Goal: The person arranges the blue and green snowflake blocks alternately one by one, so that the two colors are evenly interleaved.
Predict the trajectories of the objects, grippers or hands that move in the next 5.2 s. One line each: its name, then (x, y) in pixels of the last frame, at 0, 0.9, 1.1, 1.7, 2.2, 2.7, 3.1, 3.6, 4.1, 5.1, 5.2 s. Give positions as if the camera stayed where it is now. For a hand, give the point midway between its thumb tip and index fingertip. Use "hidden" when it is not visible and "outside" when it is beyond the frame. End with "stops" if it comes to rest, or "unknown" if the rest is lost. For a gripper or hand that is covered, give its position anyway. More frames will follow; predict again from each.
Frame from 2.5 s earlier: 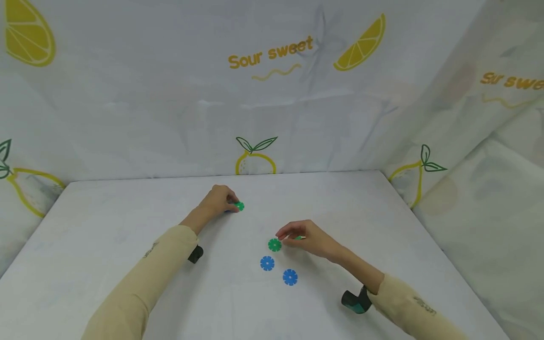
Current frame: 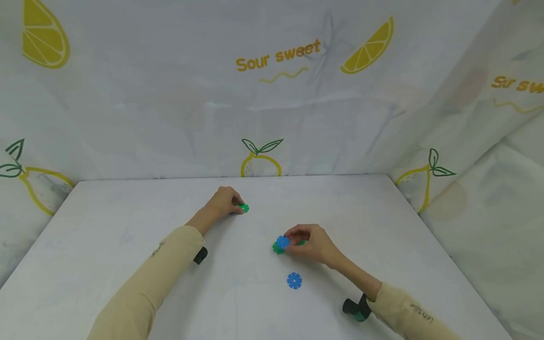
blue snowflake block: (283, 243) (278, 211) (272, 208) (259, 205) stops
left hand: (248, 209) (248, 210) (248, 210) (248, 209) (248, 209) (248, 209) (248, 209) (249, 206) (255, 206) stops
right hand: (293, 245) (286, 213) (281, 210) (269, 206) (264, 207) (263, 208) (262, 207) (263, 207) (285, 202) (310, 246) (312, 247)

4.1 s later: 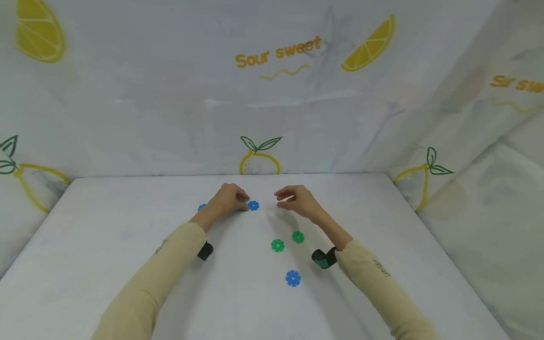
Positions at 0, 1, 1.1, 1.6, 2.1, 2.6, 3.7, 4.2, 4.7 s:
green snowflake block: (298, 237) (298, 237) (298, 237) (298, 237) (299, 240) (300, 236) (288, 206) (273, 203) (267, 204)
right hand: (284, 200) (309, 244) (311, 245) (309, 237) (306, 241) (308, 237) (297, 207) (281, 203) (274, 204)

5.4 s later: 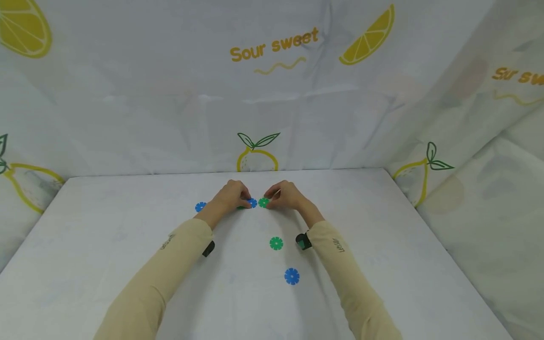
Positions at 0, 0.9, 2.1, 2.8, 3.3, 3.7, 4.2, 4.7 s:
left hand: (256, 204) (257, 203) (267, 203) stops
right hand: (272, 202) (270, 202) (294, 227) (298, 258) (301, 266) (301, 273) (298, 278) (299, 280)

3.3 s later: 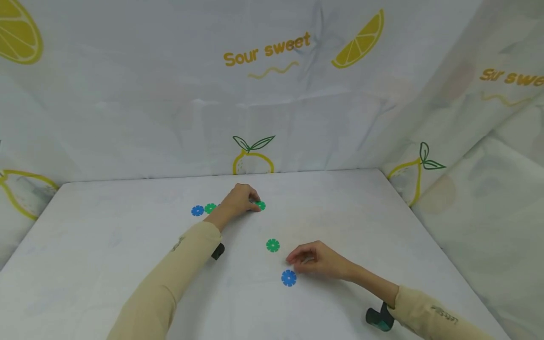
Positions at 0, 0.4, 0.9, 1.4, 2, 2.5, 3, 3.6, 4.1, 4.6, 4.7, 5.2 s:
blue snowflake block: (289, 278) (289, 278) (289, 278) (289, 279) (290, 252) (297, 228) (292, 212) (281, 202) (274, 203) stops
right hand: (297, 267) (298, 274) (294, 279) (295, 281) (299, 255) (307, 230) (300, 212) (289, 202) (282, 202) stops

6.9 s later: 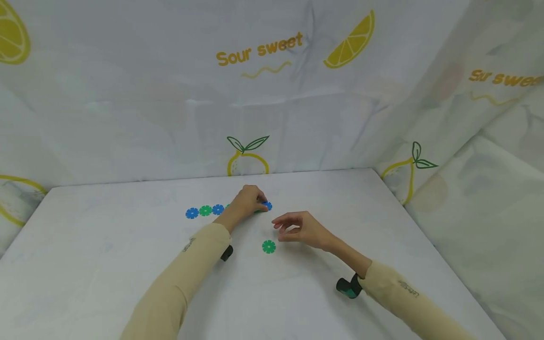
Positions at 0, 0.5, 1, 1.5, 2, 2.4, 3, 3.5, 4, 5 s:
green snowflake block: (269, 246) (269, 246) (269, 246) (270, 248) (274, 243) (281, 235) (294, 215) (292, 206) (284, 204) (278, 204)
right hand: (282, 232) (281, 251) (279, 248) (277, 250) (282, 245) (290, 235) (303, 215) (302, 206) (294, 202) (286, 204)

